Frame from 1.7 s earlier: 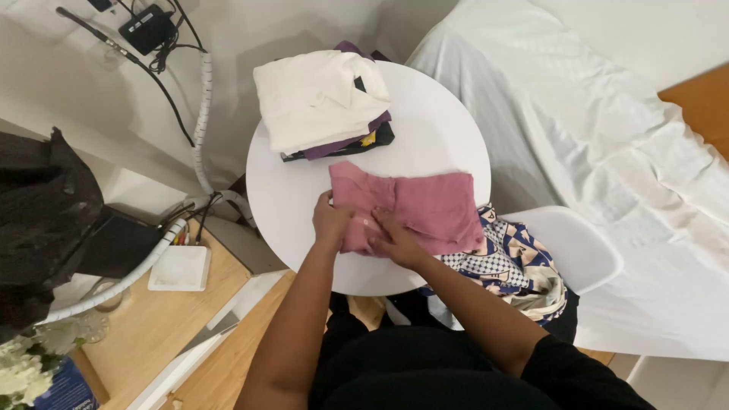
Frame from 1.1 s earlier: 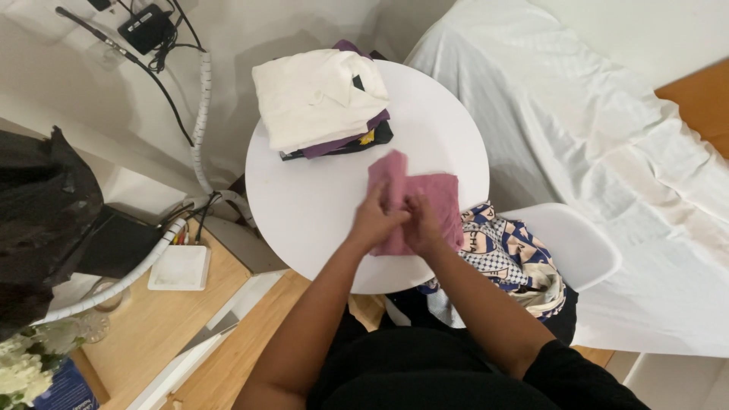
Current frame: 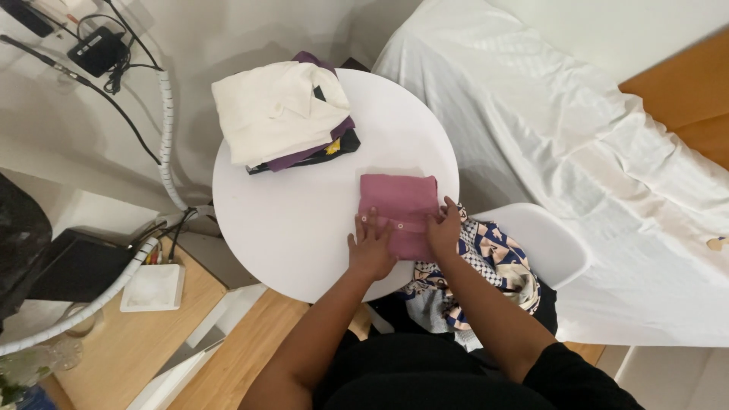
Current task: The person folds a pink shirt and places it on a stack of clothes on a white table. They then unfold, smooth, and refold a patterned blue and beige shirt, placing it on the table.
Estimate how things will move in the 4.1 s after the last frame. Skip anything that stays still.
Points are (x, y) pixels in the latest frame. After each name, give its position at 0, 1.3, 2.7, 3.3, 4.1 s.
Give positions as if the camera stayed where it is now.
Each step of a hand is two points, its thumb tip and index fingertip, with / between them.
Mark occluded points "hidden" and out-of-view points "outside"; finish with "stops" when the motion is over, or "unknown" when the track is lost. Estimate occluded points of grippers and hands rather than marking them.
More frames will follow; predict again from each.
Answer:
pink buttoned shirt: (399, 214) (394, 208) (340, 181) (276, 131) (280, 113)
left hand: (398, 258)/(390, 219) (396, 214)/(372, 179) (301, 169)/(322, 157) (255, 149)/(250, 131) (243, 126)/(226, 115)
right hand: (430, 214)/(446, 197) (397, 213)/(412, 180) (375, 172)/(354, 177) (317, 129)/(302, 118) (319, 121)/(332, 95)

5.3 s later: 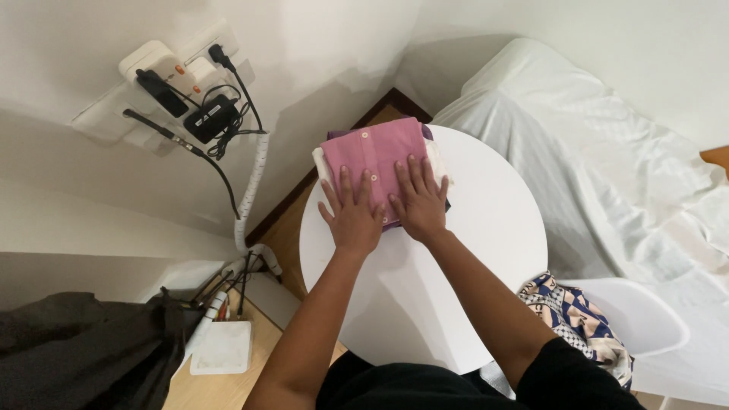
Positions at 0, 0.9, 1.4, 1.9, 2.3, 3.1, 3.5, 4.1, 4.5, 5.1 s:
blue and beige patterned shirt: (578, 325) (578, 325) (578, 325) (578, 325) (576, 319) (569, 324) (601, 330) (614, 333) (628, 350) (597, 322)
left hand: (385, 207)/(368, 171) (487, 280)/(489, 250) (575, 312)/(577, 280) (569, 326)/(571, 296) (550, 336)/(554, 311) (554, 340)/(558, 309) (600, 332)/(595, 289) (628, 305)/(602, 306) (711, 317)/(704, 326) (657, 287)/(634, 272)
right hand: (390, 196)/(399, 162) (482, 276)/(493, 246) (564, 304)/(576, 275) (560, 318)/(569, 291) (569, 338)/(560, 302) (594, 316)/(595, 308) (688, 320)/(683, 318) (727, 320)/outside (696, 355)/(670, 303) (662, 326)/(645, 298)

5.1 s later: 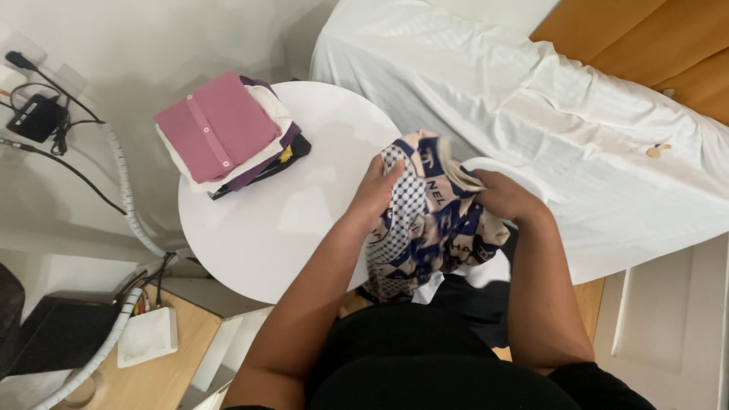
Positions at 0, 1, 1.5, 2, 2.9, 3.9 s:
blue and beige patterned shirt: (431, 216) (410, 235) (404, 229) (391, 223) (382, 241) (262, 201)
pale grey striped shirt: (476, 273) (476, 273) (451, 235) (467, 244) (393, 289) (393, 289)
left hand: (399, 154)/(410, 154) (408, 189)/(419, 193) (396, 172)/(422, 176) (363, 163)/(395, 161) (414, 228)/(408, 192) (273, 161)/(285, 137)
right hand: (470, 198)/(457, 180) (433, 206)/(423, 177) (460, 230)/(469, 222) (425, 226)/(427, 202) (384, 198)/(381, 200) (364, 177)/(317, 214)

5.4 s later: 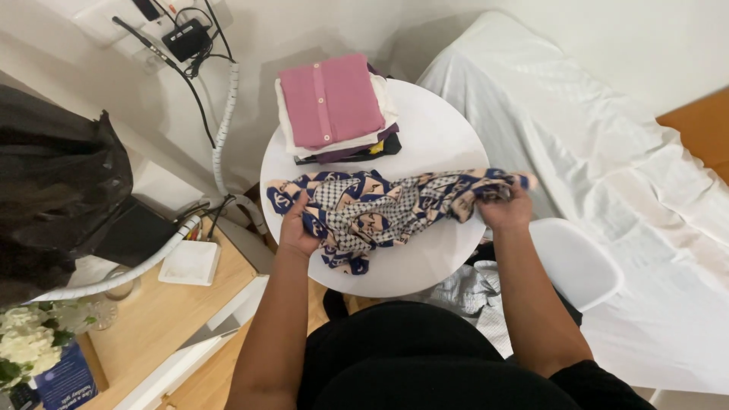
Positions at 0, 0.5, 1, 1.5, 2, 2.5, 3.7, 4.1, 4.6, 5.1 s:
left hand: (304, 191)/(320, 184) (331, 203)/(336, 202) (341, 211)/(343, 205) (305, 191)/(310, 182) (285, 198)/(305, 191) (315, 232)/(282, 244) (356, 270)/(338, 233) stops
right hand: (515, 182)/(499, 172) (408, 205)/(421, 183) (350, 258)/(352, 224) (387, 204)/(383, 199) (396, 193)/(393, 200) (359, 261)/(348, 243) (378, 289)/(363, 254) (379, 288)/(365, 256) (382, 292)/(365, 254) (385, 293)/(367, 250)

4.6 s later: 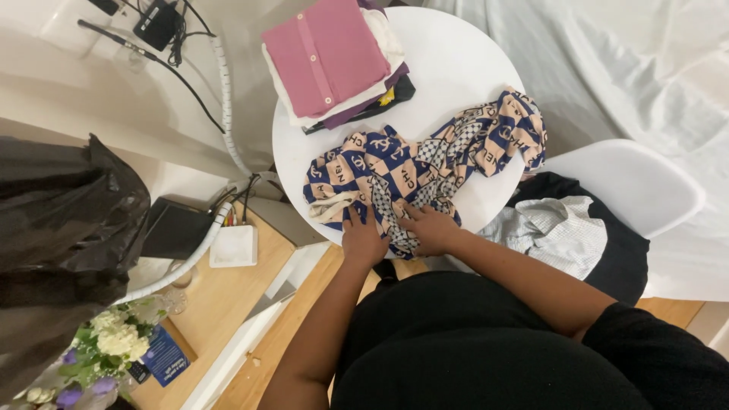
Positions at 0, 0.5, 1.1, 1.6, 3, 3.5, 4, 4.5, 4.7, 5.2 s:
blue and beige patterned shirt: (416, 169) (419, 170) (422, 169) (415, 168) (411, 167) (421, 171) (422, 173) (426, 174) (424, 173) (423, 190)
left hand: (390, 241)/(367, 206) (393, 239)/(368, 204) (395, 240)/(371, 203) (371, 216)/(352, 194) (415, 240)/(421, 203) (417, 183)/(416, 177) (392, 165)/(369, 145) (410, 164)/(405, 136) (376, 141)/(372, 118) (400, 129)/(395, 114)
right hand: (420, 258)/(397, 220) (423, 258)/(398, 216) (427, 261)/(403, 223) (409, 234)/(405, 229) (411, 231)/(415, 223) (413, 220)/(430, 173) (444, 161)/(434, 158) (434, 143)/(442, 146) (451, 135)/(464, 141) (416, 193)/(407, 163)

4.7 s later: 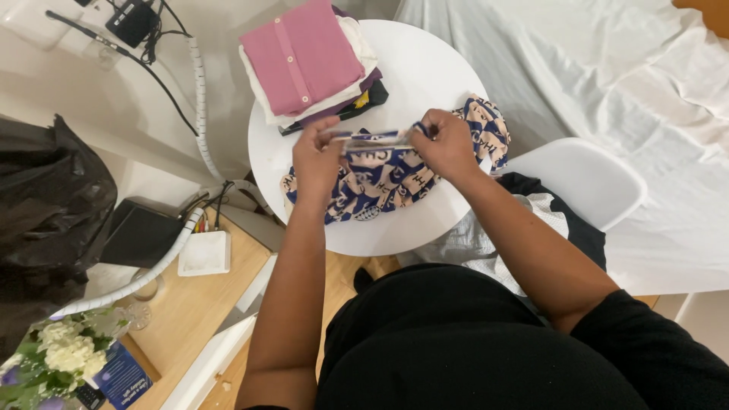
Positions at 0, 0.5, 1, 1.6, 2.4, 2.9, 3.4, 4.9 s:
blue and beige patterned shirt: (387, 171) (384, 184) (383, 182) (377, 173) (379, 171) (375, 170) (383, 166) (389, 136)
left hand: (341, 141)/(337, 119) (360, 125)/(356, 112) (394, 163)/(382, 132) (352, 155)/(333, 139) (372, 191)/(348, 117) (363, 174)/(360, 162) (367, 164)/(362, 152) (301, 158)/(324, 160)
right hand: (411, 135)/(423, 140) (378, 186)/(368, 158) (379, 165)/(391, 167) (398, 155)/(408, 145) (380, 154)/(377, 138) (388, 168)/(372, 137) (405, 176)/(401, 167) (506, 75)/(468, 78)

